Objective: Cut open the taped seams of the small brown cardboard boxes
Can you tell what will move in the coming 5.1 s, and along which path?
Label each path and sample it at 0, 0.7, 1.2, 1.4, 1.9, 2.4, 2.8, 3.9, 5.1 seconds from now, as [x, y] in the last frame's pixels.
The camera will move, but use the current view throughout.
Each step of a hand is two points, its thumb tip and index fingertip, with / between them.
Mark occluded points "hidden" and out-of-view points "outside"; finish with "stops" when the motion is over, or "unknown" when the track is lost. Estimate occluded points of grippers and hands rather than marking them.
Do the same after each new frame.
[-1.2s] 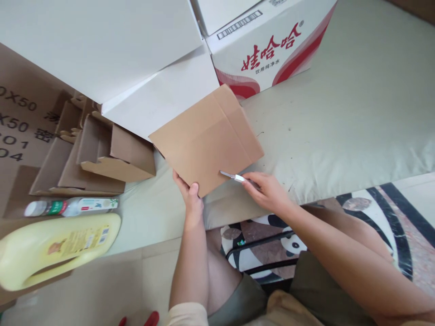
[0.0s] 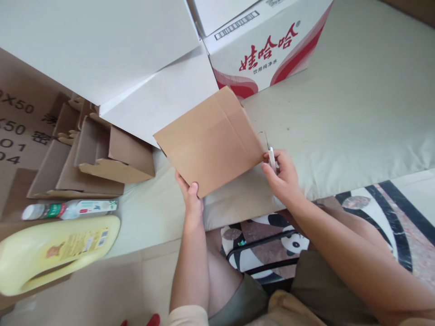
small brown cardboard box: [209, 141] [209, 141] [210, 141] [212, 141] [224, 137] [225, 138] [224, 142] [185, 141] [204, 133]
white utility knife: [272, 158] [266, 160] [267, 161] [267, 162] [271, 162] [274, 162] [270, 162] [260, 171] [234, 183]
left hand: [196, 183]/[184, 164] [195, 182]/[184, 164] [193, 182]/[184, 164] [191, 182]/[184, 165] [219, 197]/[194, 162] unknown

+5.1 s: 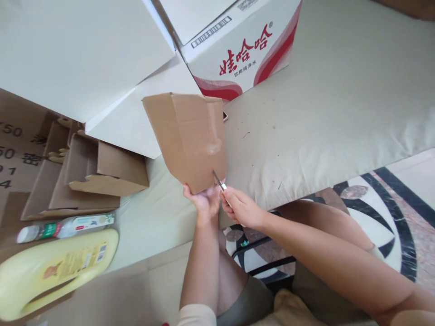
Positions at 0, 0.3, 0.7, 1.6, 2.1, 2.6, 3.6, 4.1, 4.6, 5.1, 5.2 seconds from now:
small brown cardboard box: [189, 140] [174, 138] [186, 142] [187, 141] [172, 146] [216, 141] [195, 147] [199, 143] [197, 143] [202, 147] [207, 145]
white utility knife: [223, 187] [217, 201] [235, 176] [224, 183] [249, 156] [248, 154] [244, 149] stops
left hand: [182, 182]/[195, 166] [169, 184]/[187, 165] [177, 183]/[192, 166] [178, 181]/[193, 164] [167, 186]/[189, 166] [185, 177]/[215, 170] [201, 190]/[198, 169] [205, 188]/[204, 170] [200, 186]/[197, 168] [189, 191]/[207, 169] [175, 190]/[204, 167]
right hand: [221, 188]/[225, 201] [215, 200]/[222, 213] [230, 173]/[232, 189] [222, 186]/[228, 198] [249, 167]/[244, 150] [247, 169]/[237, 146] [228, 188]/[223, 162] [228, 184]/[233, 152] [231, 179]/[230, 153] [244, 172]/[232, 155] [255, 164]/[239, 158]

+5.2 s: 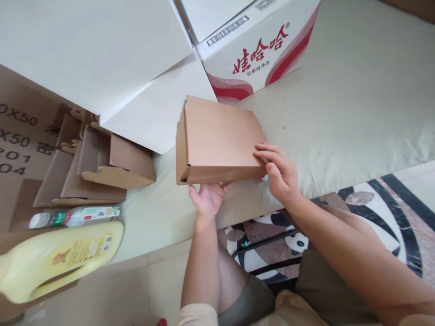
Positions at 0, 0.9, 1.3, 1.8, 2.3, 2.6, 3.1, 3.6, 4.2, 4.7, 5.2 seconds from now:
small brown cardboard box: [219, 141] [209, 154] [198, 154] [194, 149] [189, 141] [187, 141] [190, 141] [207, 136] [213, 131] [214, 129] [210, 135]
white utility knife: [257, 146] [257, 146] [257, 146] [241, 167] [248, 167] [249, 168] [255, 177] [243, 171] [259, 162] [255, 180] [242, 202]
left hand: [185, 184]/[213, 164] [161, 187]/[178, 177] [162, 186]/[172, 176] [165, 183]/[172, 171] [168, 183]/[179, 170] [167, 183]/[179, 169] [168, 182]/[179, 168] [184, 177]/[199, 165] [203, 174]/[211, 160] [212, 176]/[219, 162] [197, 175]/[211, 164]
right hand: [268, 162]/[251, 156] [245, 169]/[233, 156] [252, 166]/[248, 151] [247, 170]/[241, 165] [251, 170]/[247, 170] [247, 160]/[246, 170] [249, 157]/[254, 178] [238, 171]/[241, 177] [246, 162]/[247, 171] [238, 170]/[245, 177] [225, 193]/[231, 200]

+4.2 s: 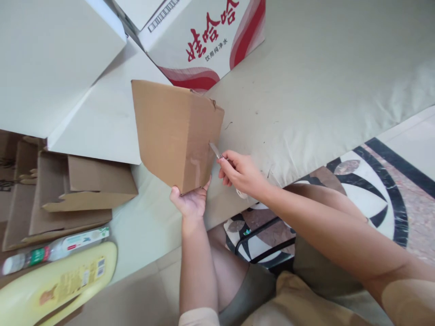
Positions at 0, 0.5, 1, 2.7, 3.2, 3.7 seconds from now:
small brown cardboard box: [177, 134] [176, 132] [175, 138] [158, 133] [173, 148] [187, 156]
white utility knife: [222, 162] [223, 182] [217, 206] [227, 167] [245, 142] [260, 155]
left hand: [173, 184]/[185, 165] [182, 184]/[193, 165] [168, 185]/[186, 168] [166, 193]/[166, 183] [170, 187]/[170, 189] unknown
right hand: [217, 161]/[221, 170] [213, 170]/[220, 177] [205, 197]/[211, 203] [216, 170]/[222, 170] [247, 147]/[241, 143] [231, 174]/[218, 170]

